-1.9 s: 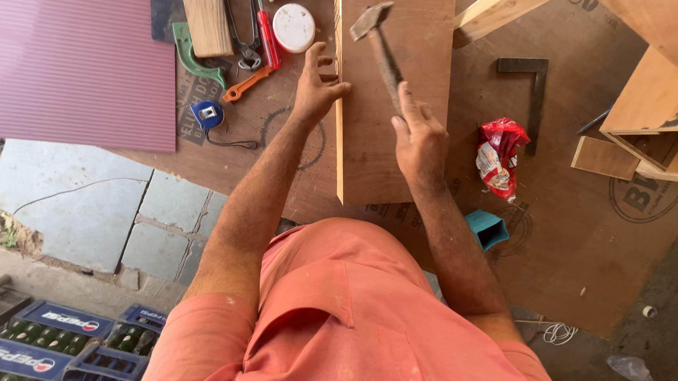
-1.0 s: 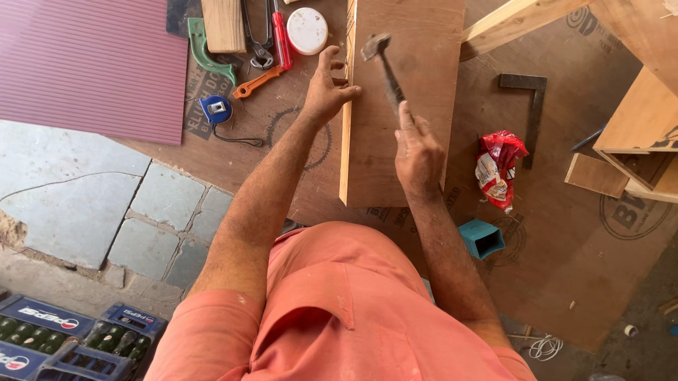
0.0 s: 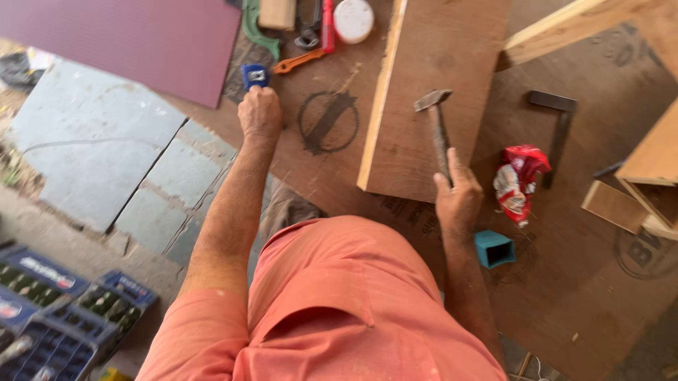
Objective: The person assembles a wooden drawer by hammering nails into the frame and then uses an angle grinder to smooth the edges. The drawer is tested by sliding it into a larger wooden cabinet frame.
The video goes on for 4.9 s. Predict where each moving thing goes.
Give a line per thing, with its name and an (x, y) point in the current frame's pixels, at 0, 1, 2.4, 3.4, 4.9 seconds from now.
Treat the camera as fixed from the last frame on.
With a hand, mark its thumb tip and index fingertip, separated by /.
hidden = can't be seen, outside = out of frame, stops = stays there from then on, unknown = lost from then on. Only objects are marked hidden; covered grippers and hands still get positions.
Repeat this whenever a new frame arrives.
hammer with wooden handle: (440, 138) (444, 138) (421, 49) (420, 48) (445, 84)
left hand: (267, 99)/(266, 101) (382, 19)/(388, 13) (396, 20)/outside (395, 46)/(382, 2) outside
right hand: (435, 175)/(453, 146) (435, 164)/(460, 145) (432, 77)/(447, 41) (429, 84)/(443, 48) (443, 102)/(460, 80)

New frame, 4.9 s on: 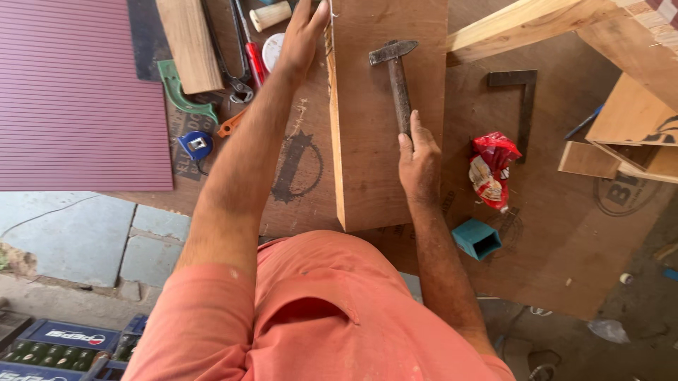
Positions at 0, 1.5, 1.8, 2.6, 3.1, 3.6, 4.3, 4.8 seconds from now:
hammer with wooden handle: (400, 95) (445, 184) stops
plywood drawer: (388, 108) (389, 118) (387, 118) (395, 158) (397, 185) (399, 218) (339, 194) (339, 194)
left hand: (325, 10)/outside (352, 200)/(331, 159) (340, 209)/(338, 180) (344, 230)/(345, 197) unknown
right hand: (401, 134)/(414, 108) (446, 204)/(455, 189) (448, 193)/(456, 179) (431, 223)/(439, 203) unknown

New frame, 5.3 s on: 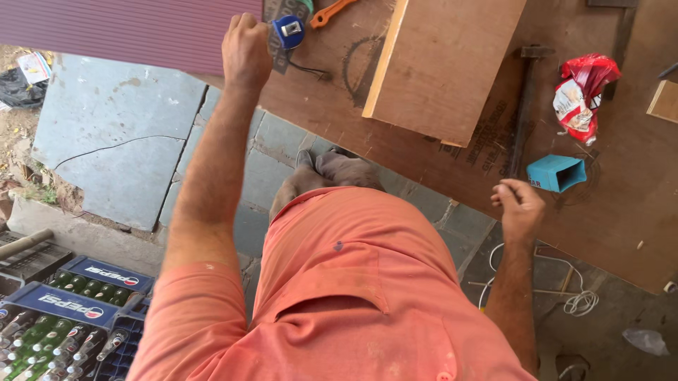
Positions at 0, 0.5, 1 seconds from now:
hammer with wooden handle: (524, 106) (524, 106) (509, 159)
left hand: (258, 38)/(262, 38) (258, 32)/(256, 27) (257, 4)/(259, 5)
right hand: (501, 186)/(501, 179) (524, 129)/(544, 118) (496, 160)/(506, 157)

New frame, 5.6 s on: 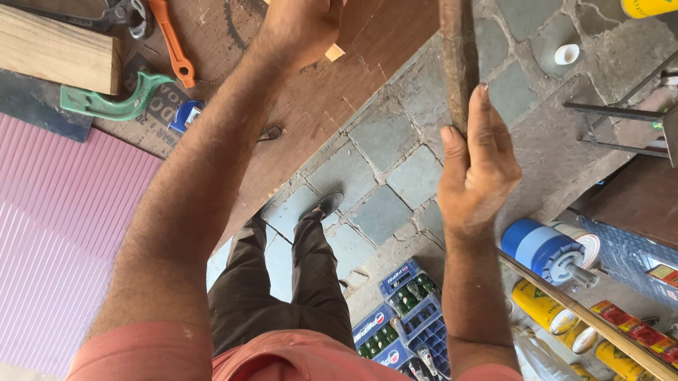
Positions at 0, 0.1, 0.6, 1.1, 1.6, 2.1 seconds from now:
hammer with wooden handle: (459, 58) (425, 55) (410, 57) (413, 55) (465, 98) (465, 240)
right hand: (436, 121)/(466, 85) (424, 122)/(451, 83) (412, 123)/(432, 85) (423, 122)/(444, 79) (468, 165)/(491, 126) (471, 277)/(480, 247)

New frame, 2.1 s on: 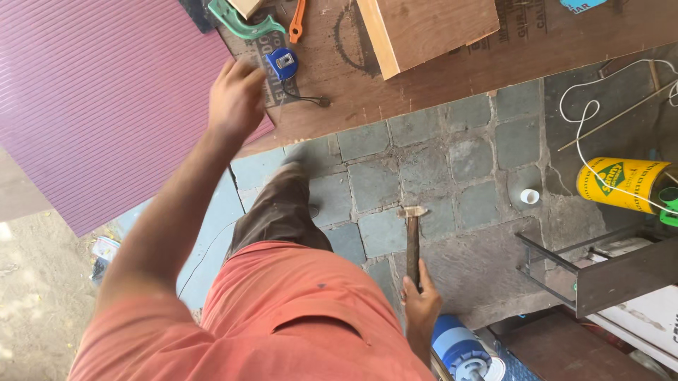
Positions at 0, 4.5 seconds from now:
hammer with wooden handle: (413, 249) (498, 119)
right hand: (406, 277)/(421, 259) (475, 161)/(502, 146)

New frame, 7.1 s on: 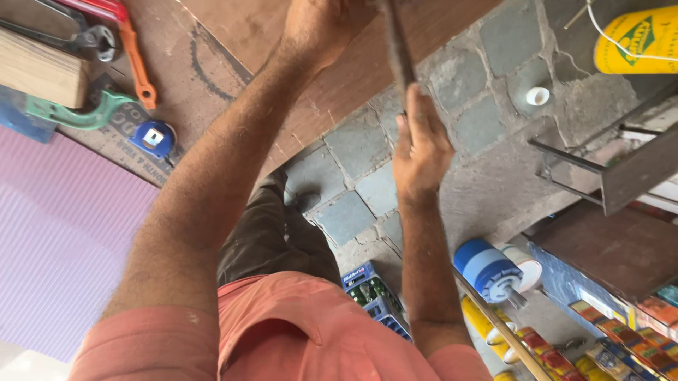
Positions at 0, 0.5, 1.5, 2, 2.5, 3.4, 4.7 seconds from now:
hammer with wooden handle: (399, 55) (400, 49) outside (541, 48) hidden hidden hidden
plywood drawer: (252, 21) (252, 21) outside outside outside outside outside
right hand: (398, 115)/(416, 87) (402, 116)/(418, 85) outside outside outside outside outside

